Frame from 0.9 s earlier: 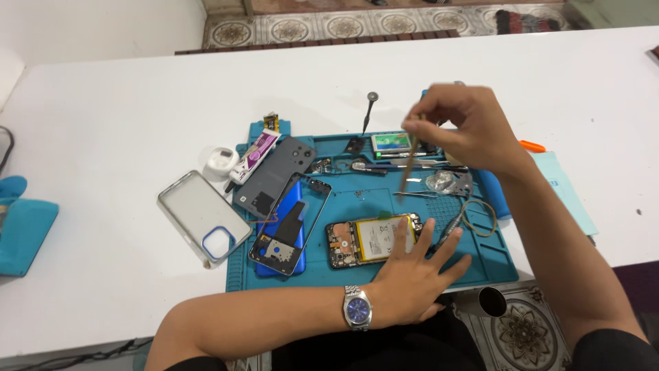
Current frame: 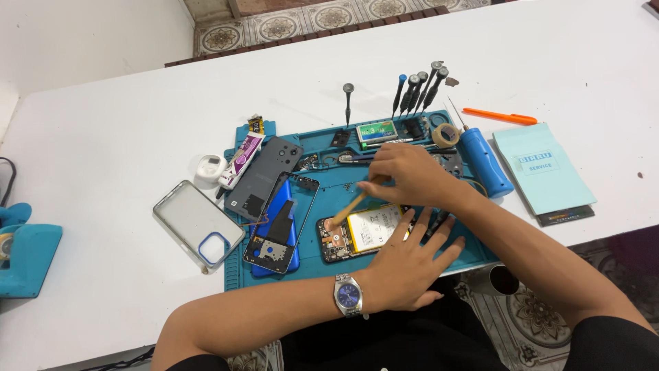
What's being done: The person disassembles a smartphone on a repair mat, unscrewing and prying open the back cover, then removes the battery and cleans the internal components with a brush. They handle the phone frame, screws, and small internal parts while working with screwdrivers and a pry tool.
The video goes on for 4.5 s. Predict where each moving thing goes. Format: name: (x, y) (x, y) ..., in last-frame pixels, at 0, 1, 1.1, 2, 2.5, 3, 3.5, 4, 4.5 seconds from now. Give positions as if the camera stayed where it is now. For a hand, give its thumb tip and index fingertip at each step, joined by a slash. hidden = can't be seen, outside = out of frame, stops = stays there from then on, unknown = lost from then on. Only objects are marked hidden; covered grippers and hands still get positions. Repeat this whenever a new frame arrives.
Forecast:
wooden cleaning brush: (355, 202) (353, 211) (352, 234) (346, 221) (346, 232) (349, 235) (347, 231) (351, 224) (359, 168)
left hand: (436, 299)/(460, 240) (436, 299)/(460, 240) (436, 301)/(459, 241) (437, 302)/(460, 241) (437, 301)/(460, 240) (438, 303)/(461, 241) (438, 303)/(461, 243) (442, 292)/(447, 223) (438, 236)/(409, 197)
right hand: (361, 190)/(375, 185) (363, 210)/(377, 197) (362, 227)/(378, 212) (357, 218)/(373, 205) (357, 224)/(374, 211) (359, 225)/(375, 212) (358, 221)/(372, 208) (362, 215)/(372, 202) (373, 161)/(385, 160)

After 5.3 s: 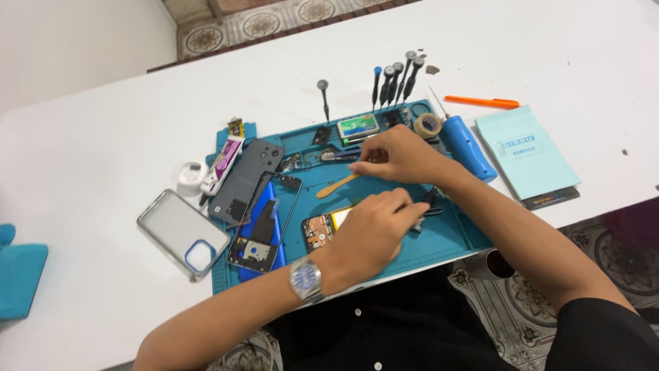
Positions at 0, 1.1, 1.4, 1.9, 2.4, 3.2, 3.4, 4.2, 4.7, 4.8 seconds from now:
wooden cleaning brush: (344, 181) (353, 214) (354, 224) (355, 225) (358, 179) (366, 182) (366, 184) (354, 190) stops
blue-handled metal pry tool: (347, 155) (347, 155) (347, 155) (347, 155) (352, 157) (361, 160) (361, 161) (346, 163) stops
small black phone part: hidden hidden hidden hidden (334, 161) (340, 166) (341, 166) (316, 171) stops
left hand: (402, 222)/(424, 201) (322, 199)/(304, 205) (327, 203)/(314, 201) (327, 205)/(324, 199) (299, 172)/(292, 166) (315, 175)/(309, 169) (317, 177)/(312, 172) stops
right hand: (354, 170)/(362, 165) (360, 204)/(370, 193) (360, 212)/(369, 200) (360, 215)/(367, 197) (368, 160)/(373, 153) (374, 161)/(372, 150) (375, 164)/(373, 157) (358, 161)/(362, 156) (360, 166)/(357, 161) (359, 166)/(357, 159)

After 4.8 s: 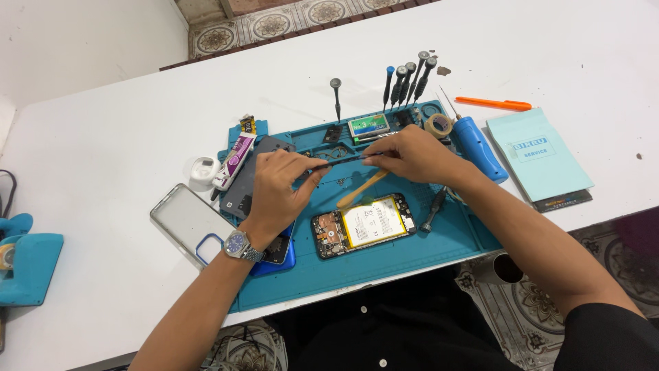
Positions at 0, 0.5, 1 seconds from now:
small black phone part: (322, 167) (348, 179) (354, 168)
left hand: (326, 173)/(324, 166) (333, 187)/(325, 169) (339, 189)/(330, 170)
right hand: (368, 165)/(366, 159) (371, 157)/(380, 154) (368, 154)/(376, 154)

